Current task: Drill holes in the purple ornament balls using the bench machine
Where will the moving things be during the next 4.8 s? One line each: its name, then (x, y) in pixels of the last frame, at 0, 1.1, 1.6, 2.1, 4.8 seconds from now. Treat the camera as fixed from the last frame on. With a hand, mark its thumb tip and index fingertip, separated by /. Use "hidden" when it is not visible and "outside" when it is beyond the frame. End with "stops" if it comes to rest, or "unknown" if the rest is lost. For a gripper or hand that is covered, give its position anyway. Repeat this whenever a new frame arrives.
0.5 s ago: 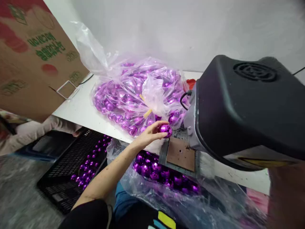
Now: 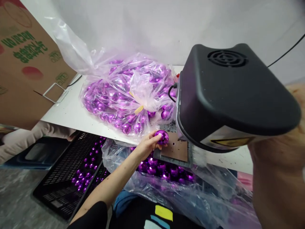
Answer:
shiny purple ornament ball: (163, 137) (176, 144) (175, 144) (174, 145) (161, 151)
left hand: (162, 135)/(165, 134) (183, 149)/(179, 140) (182, 150)/(180, 137) (182, 150)/(180, 138) (156, 143)/(164, 141)
right hand: (267, 92)/(251, 101) (280, 107)/(250, 107) unknown

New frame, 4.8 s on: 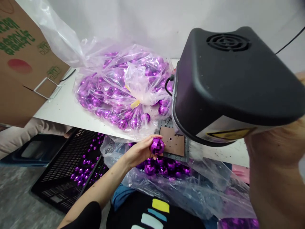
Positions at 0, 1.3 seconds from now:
shiny purple ornament ball: (157, 146) (172, 139)
left hand: (153, 138)/(160, 136) (175, 145)/(174, 132)
right hand: (276, 79)/(253, 92) (265, 82)/(248, 90)

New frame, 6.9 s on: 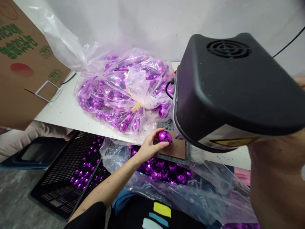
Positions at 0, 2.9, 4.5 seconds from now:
shiny purple ornament ball: (165, 137) (172, 141) (157, 168)
left hand: (169, 142)/(166, 130) (182, 149)/(177, 137) (162, 173)/(160, 159)
right hand: (273, 88)/(253, 88) (223, 162)/(221, 162) unknown

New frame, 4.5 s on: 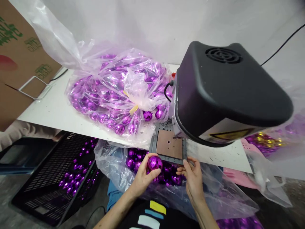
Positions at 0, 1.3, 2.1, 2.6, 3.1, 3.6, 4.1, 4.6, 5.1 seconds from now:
shiny purple ornament ball: (155, 165) (156, 147) (170, 138) (170, 138) (171, 138) (170, 138) (170, 138) (170, 137) (157, 175)
red-handled drill press lever: hidden (264, 100) (264, 100) (271, 96) (253, 161) (227, 169) (248, 156) (274, 138) (276, 99)
left hand: (160, 169)/(157, 156) (163, 152)/(157, 140) (176, 143)/(172, 132) (176, 143)/(172, 132) (176, 145)/(172, 133) (176, 145)/(173, 132) (177, 144)/(174, 133) (176, 144)/(172, 133) (162, 184)/(160, 163)

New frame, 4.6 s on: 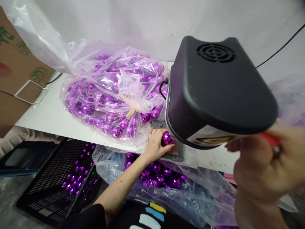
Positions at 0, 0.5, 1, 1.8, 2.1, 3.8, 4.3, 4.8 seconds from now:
shiny purple ornament ball: (168, 138) (155, 177) (152, 170) hidden hidden hidden hidden hidden
red-handled drill press lever: (271, 140) (273, 101) (270, 101) (267, 102) (267, 102) (270, 100) stops
tied plastic bag of purple balls: (114, 94) (114, 94) (114, 94) (114, 94) (114, 94) (101, 99) stops
left hand: (174, 145)/(170, 133) (159, 186)/(158, 165) (147, 164)/(155, 167) (161, 184)/(158, 167) (150, 134)/(155, 129) (99, 103)/(108, 100) (149, 116)/(146, 113) (114, 138)/(121, 127)
right hand: (240, 133)/(227, 132) (249, 87)/(236, 101) unknown

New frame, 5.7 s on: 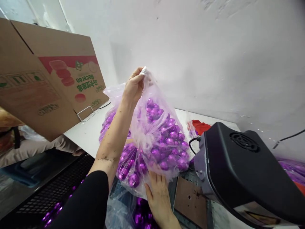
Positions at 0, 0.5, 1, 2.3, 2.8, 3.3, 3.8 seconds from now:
shiny purple ornament ball: hidden hidden hidden (182, 195) (191, 196) (184, 188) (195, 197)
right hand: (148, 183)/(149, 167) (153, 168)/(154, 152) (161, 154)/(161, 152) (228, 209)/(222, 204) (225, 209)/(218, 205) (231, 213)/(222, 208) (241, 216)/(232, 210)

